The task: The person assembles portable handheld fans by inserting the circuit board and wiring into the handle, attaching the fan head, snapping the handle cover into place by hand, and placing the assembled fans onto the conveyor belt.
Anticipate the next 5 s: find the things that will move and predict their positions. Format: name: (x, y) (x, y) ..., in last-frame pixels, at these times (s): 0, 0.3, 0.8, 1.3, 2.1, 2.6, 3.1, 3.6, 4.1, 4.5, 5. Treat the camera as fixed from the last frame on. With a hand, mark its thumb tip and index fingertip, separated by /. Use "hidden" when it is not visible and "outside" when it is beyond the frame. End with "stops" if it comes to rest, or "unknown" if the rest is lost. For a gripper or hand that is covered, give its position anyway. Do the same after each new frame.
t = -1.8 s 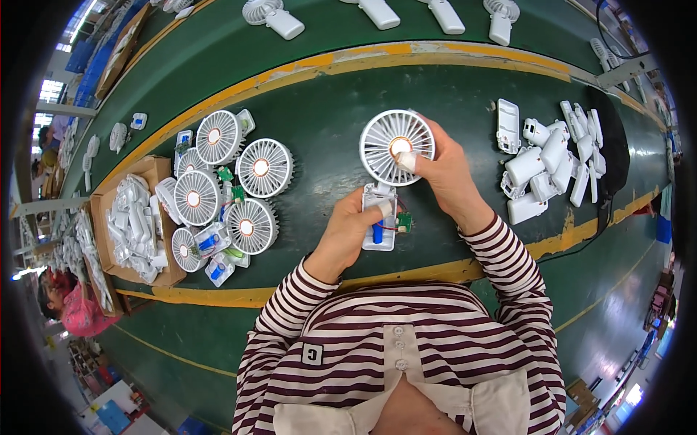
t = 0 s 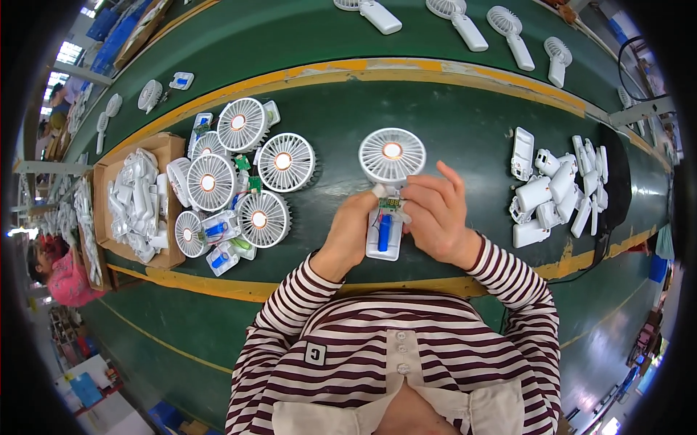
round white fan head: (392, 156) (380, 144) (390, 150) (388, 153) (388, 153) (390, 159) (390, 161) (354, 143) (341, 141) (372, 146) (376, 146)
white fan handle with blue battery: (384, 228) (392, 220) (400, 223) (399, 223) (400, 226) (402, 233) (401, 234) (398, 197) (399, 180) (405, 202) (400, 212)
left hand: (379, 190)/(397, 196) (375, 182)/(394, 183) (381, 180)/(399, 178) (379, 182)/(404, 177) (378, 184)/(400, 185) (397, 207)/(404, 205) (392, 206)/(402, 203) (385, 180)/(389, 172) (382, 168)/(383, 153) (401, 188)/(402, 172) (391, 193)/(399, 184)
right hand: (408, 217)/(408, 206) (406, 219)/(406, 212) (422, 198)/(417, 189) (421, 198)/(416, 190) (422, 205)/(412, 194) (413, 220)/(411, 209) (412, 218)/(410, 209) (405, 217)/(418, 175) (392, 190)/(416, 150) (406, 188)/(411, 160) (429, 161)/(435, 137)

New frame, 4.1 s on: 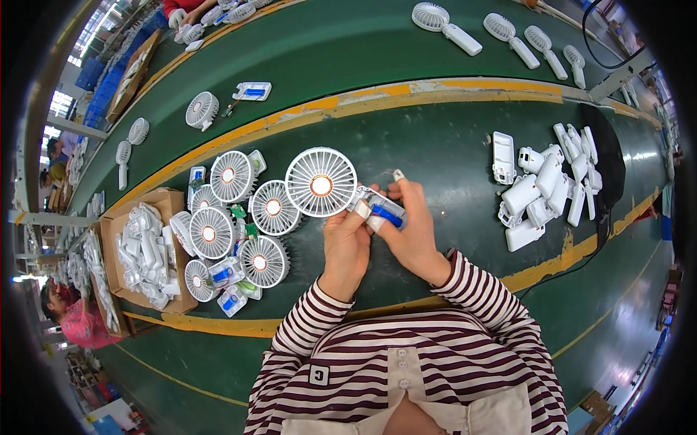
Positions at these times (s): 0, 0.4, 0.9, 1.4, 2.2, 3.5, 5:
round white fan head: (321, 183) (360, 177) (355, 180) (389, 173) (332, 174) (365, 186) (366, 182)
white fan handle with blue battery: (381, 210) (397, 224) (387, 237) (418, 223) (372, 266) (399, 247) (392, 239)
white fan handle with blue battery: (253, 91) (253, 91) (253, 91) (286, 76) (304, 178) stops
white handle cover: (503, 158) (503, 158) (503, 158) (503, 158) (503, 158) (431, 213) (390, 238)
left hand: (363, 202)/(363, 186) (383, 217)/(383, 202) (377, 222)/(384, 212) (392, 220)/(398, 213) (362, 221)/(375, 214) (378, 224)/(387, 222) (376, 216)/(384, 217)
right hand: (376, 220)/(392, 179) (390, 215)/(391, 187) (407, 186)/(408, 162) (280, 101)/(263, 85) (349, 195)/(350, 183) (432, 237)/(439, 203) (384, 255)/(388, 229)

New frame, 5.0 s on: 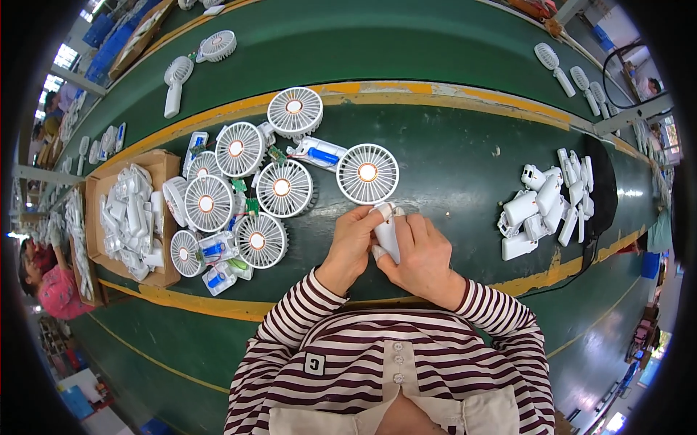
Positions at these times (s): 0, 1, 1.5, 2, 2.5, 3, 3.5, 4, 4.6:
round white fan head: (367, 174) (382, 165) (394, 127) (448, 7) (568, 67) stops
white fan handle with blue battery: (386, 234) (405, 230) (419, 191) (463, 39) (578, 94) stops
round white fan head: (295, 112) (295, 112) (295, 112) (295, 112) (296, 129) (319, 129) (308, 130) stops
round white fan head: (218, 46) (218, 46) (218, 46) (218, 46) (218, 46) (218, 46) (218, 46) (325, 21) (404, 113)
white fan handle with blue battery: hidden (240, 22) (240, 22) (240, 22) (240, 22) (240, 22) (240, 22) (301, 10) (378, 78)
white handle cover: (389, 232) (408, 227) (420, 187) (462, 38) (578, 94) stops
left hand: (385, 207)/(392, 209) (396, 216)/(397, 191) (384, 193)/(382, 173) (398, 201)/(400, 196) (400, 203)/(402, 198) (396, 207)/(395, 206) (359, 64)/(346, 50) (339, 25)/(315, 6) (408, 115)/(373, 83)
right hand: (389, 247)/(399, 221) (387, 235)/(381, 219) (395, 191)/(391, 183) (413, 58)/(428, 38) (296, 131)/(306, 91) (329, 121)/(334, 109) (339, 144)/(353, 116) (332, 148)/(346, 120) (376, 159)/(419, 118)

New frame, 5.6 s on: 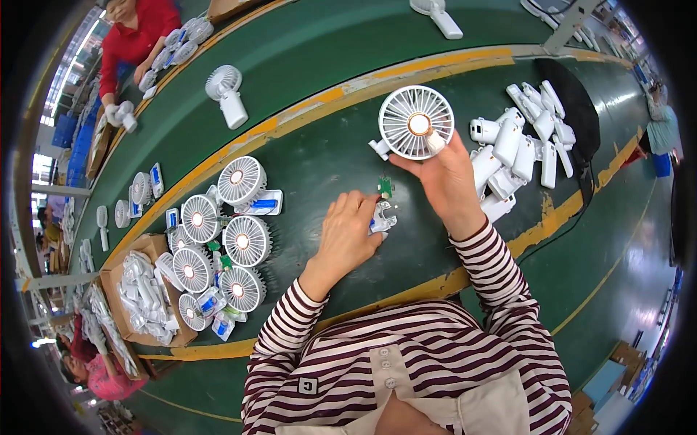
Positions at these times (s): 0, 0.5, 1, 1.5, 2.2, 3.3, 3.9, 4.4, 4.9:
round white fan head: (416, 123) (374, 145) (350, 183) (322, 173) (342, 176) (327, 178) (331, 178) stops
white fan handle with blue battery: (380, 219) (356, 242) (355, 250) (339, 243) (347, 252) (356, 241) (356, 238) (356, 239) (363, 243)
left hand: (373, 234)/(374, 201) (333, 221)/(360, 217) (364, 239)/(360, 225) (330, 212)/(339, 212) (340, 222)/(351, 216) (328, 212)/(341, 206) (323, 211)/(345, 201) (321, 211)/(344, 201) (335, 218)/(349, 216)
right hand: (434, 135)/(427, 112) (401, 140)/(366, 136) (354, 183)/(349, 165) (352, 179)/(348, 152) (345, 229)/(332, 222) (359, 225)/(350, 219) (357, 211)/(350, 209) (360, 213)/(352, 212) (362, 229)/(357, 222)

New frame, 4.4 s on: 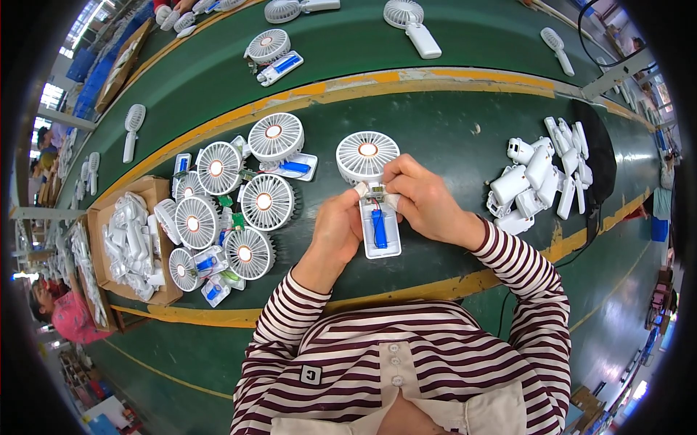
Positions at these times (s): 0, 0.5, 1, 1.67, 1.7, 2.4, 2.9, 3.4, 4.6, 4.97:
round white fan head: (367, 158) (367, 161) (369, 164) (356, 152) (355, 150) (364, 157) (365, 156) (331, 161) (344, 168) (352, 170)
white fan handle with blue battery: (379, 224) (384, 231) (386, 232) (387, 216) (387, 215) (384, 218) (384, 218) (354, 212) (369, 231) (377, 232)
white fan handle with blue battery: (280, 67) (280, 67) (280, 67) (280, 67) (280, 67) (353, 51) (291, 58) (233, 212) (248, 211) (248, 211)
white handle cover: hidden hidden hidden hidden hidden hidden hidden hidden (449, 134) (468, 133)
bunch of white handle covers: (512, 194) (512, 194) (512, 194) (512, 194) (512, 194) (512, 194) (512, 194) (512, 194) (429, 135) (433, 136)
left hand: (356, 187)/(381, 182) (369, 198)/(382, 199) (377, 211)/(385, 206) (379, 195)/(382, 184) (378, 195)/(381, 184) (381, 198)/(386, 195) (383, 198)/(389, 192) (353, 201)/(364, 201) (361, 209)/(369, 205) (371, 211)/(377, 207)
right hand: (400, 197)/(393, 195) (395, 214)/(393, 206) (394, 216)/(393, 209) (398, 198)/(393, 177) (395, 198)/(391, 178) (368, 70)/(361, 48) (298, 74)/(301, 65) (263, 244)/(242, 217) (445, 149)/(456, 117) (474, 148)/(473, 119)

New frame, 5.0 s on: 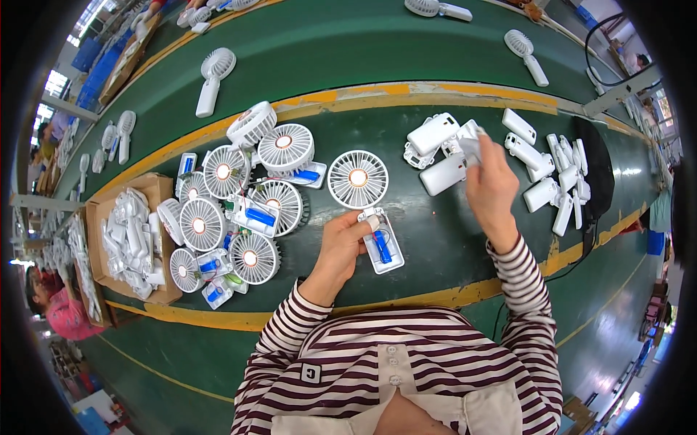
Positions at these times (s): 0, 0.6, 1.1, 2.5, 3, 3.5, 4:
white handle cover: (473, 148) (420, 229) (407, 242) (388, 239) stops
left hand: (375, 220)/(381, 216) (379, 223)/(385, 220) (366, 210)/(384, 215) (360, 204)/(386, 210) stops
right hand: (478, 163)/(479, 134) (433, 261)/(440, 225) (415, 269)/(422, 224) (399, 259)/(406, 231) (399, 260)/(403, 219) (408, 255)/(412, 221) (401, 257)/(399, 219)

